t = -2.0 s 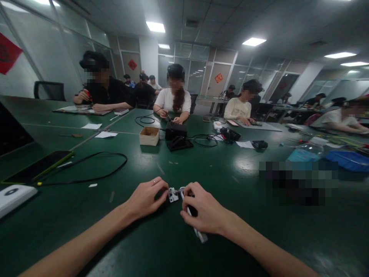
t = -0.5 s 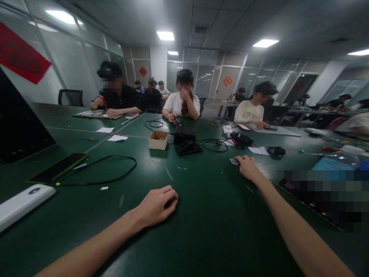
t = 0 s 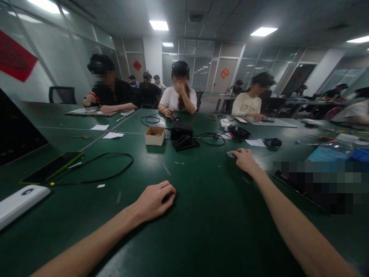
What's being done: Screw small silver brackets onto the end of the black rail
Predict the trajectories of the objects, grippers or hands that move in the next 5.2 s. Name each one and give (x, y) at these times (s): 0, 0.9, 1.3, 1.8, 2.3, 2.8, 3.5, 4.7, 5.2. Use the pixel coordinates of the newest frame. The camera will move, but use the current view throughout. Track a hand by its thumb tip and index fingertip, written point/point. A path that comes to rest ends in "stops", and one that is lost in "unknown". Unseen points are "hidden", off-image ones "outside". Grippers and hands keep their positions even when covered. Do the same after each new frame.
right hand: (237, 159)/(230, 152) (237, 159)/(230, 152) (237, 159)/(230, 153) (236, 156)/(244, 153) (236, 155)/(249, 155) stops

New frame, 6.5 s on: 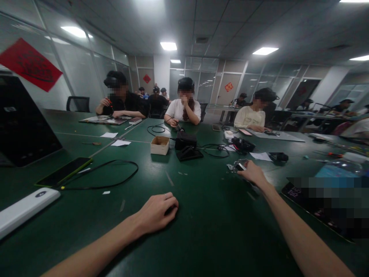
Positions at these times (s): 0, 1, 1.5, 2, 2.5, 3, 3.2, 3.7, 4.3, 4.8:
black rail with white frame: (243, 171) (245, 174) (243, 174) (254, 176) (256, 179) (259, 176) (259, 176) (259, 177) (260, 180) (215, 190)
small silver bracket: (242, 162) (241, 161) (239, 161) (244, 161) (242, 167) (240, 172) stops
left hand: (176, 209)/(178, 210) (176, 209)/(178, 210) (175, 210)/(177, 210) (175, 209)/(178, 210) (175, 210)/(178, 210) (175, 209)/(178, 210) (175, 210)/(178, 211) (175, 210)/(178, 210) (176, 210)/(178, 211) (177, 204)/(179, 198)
right hand: (238, 172)/(244, 166) (240, 175)/(243, 169) (239, 177)/(241, 169) (244, 175)/(247, 177) (246, 172)/(246, 175) (252, 169)/(248, 171) (252, 169)/(248, 171) (252, 169)/(249, 171) (254, 169)/(251, 173) (205, 178)/(209, 172)

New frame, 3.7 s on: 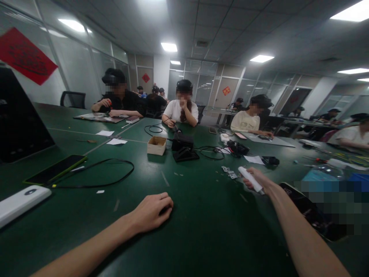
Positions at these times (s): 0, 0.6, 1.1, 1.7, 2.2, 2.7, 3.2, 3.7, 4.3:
black rail with white frame: (251, 179) (252, 183) (209, 191) (183, 230) (183, 229) (175, 234) stops
flat silver bracket with holes: (225, 169) (225, 169) (225, 169) (225, 169) (225, 169) (225, 169) (215, 166) hidden hidden
left hand: (169, 210)/(172, 211) (170, 210)/(172, 211) (172, 204)/(174, 198) (172, 204)/(174, 204) (170, 206)/(175, 204) stops
right hand: (245, 172)/(242, 174) (247, 172)/(244, 176) (200, 180)/(203, 174) (173, 211)/(180, 206) (224, 166)/(232, 163) (231, 169)/(237, 170) (209, 166)/(215, 161) (209, 164)/(213, 160) (214, 166)/(216, 167)

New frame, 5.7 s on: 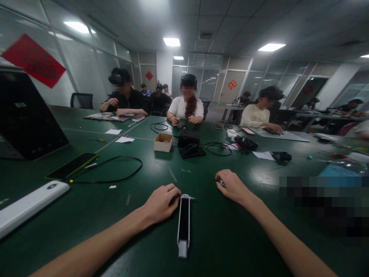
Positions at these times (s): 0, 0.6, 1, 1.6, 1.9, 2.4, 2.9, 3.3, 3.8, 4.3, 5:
black rail with white frame: (184, 222) (184, 222) (184, 222) (184, 222) (184, 222) (184, 221) (185, 221) (185, 221) (191, 222) stops
flat silver bracket with holes: (222, 182) hidden hidden hidden (232, 187) stops
right hand: (218, 183)/(217, 183) (218, 185)/(218, 186) (220, 184)/(218, 185) (218, 187)/(218, 189) (199, 197)/(199, 198) (194, 199)/(195, 198) (193, 200)/(194, 198) (192, 202)/(192, 200) (198, 202)/(197, 200) (237, 179)/(234, 179) (223, 188)/(221, 189)

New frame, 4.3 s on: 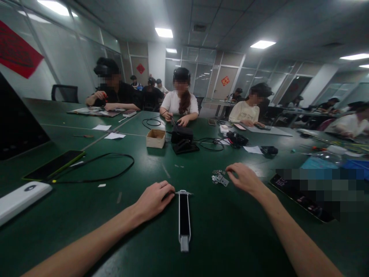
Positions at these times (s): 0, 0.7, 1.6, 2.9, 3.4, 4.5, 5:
black rail with white frame: (184, 218) (186, 218) (186, 221) (185, 217) (189, 219) (197, 227) (197, 226)
left hand: (172, 194)/(175, 194) (172, 194)/(175, 194) (179, 200)/(182, 196) (171, 191)/(174, 193) (172, 195)/(174, 198) (174, 207)/(176, 214) (174, 210)/(179, 215)
right hand: (228, 172)/(226, 173) (216, 182)/(214, 183) (185, 199)/(182, 200) (191, 194)/(188, 194) (191, 194)/(188, 196) (192, 200)/(187, 202) (192, 199)/(186, 202)

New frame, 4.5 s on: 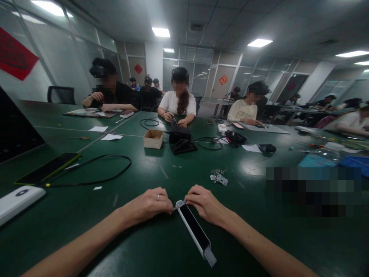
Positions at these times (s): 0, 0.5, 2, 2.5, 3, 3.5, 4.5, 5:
black rail with white frame: (194, 229) (194, 228) (182, 221) (181, 224) stops
left hand: (170, 209)/(173, 216) (170, 212)/(176, 217) (171, 195)/(173, 194) (172, 198)/(177, 198) (171, 198)/(173, 197) stops
right hand: (189, 201)/(184, 203) (188, 200)/(183, 204) (189, 196)/(185, 197) (187, 198)/(184, 199) (221, 169)/(217, 165) (230, 174)/(230, 177) (191, 196)/(186, 197) (189, 200)/(187, 200)

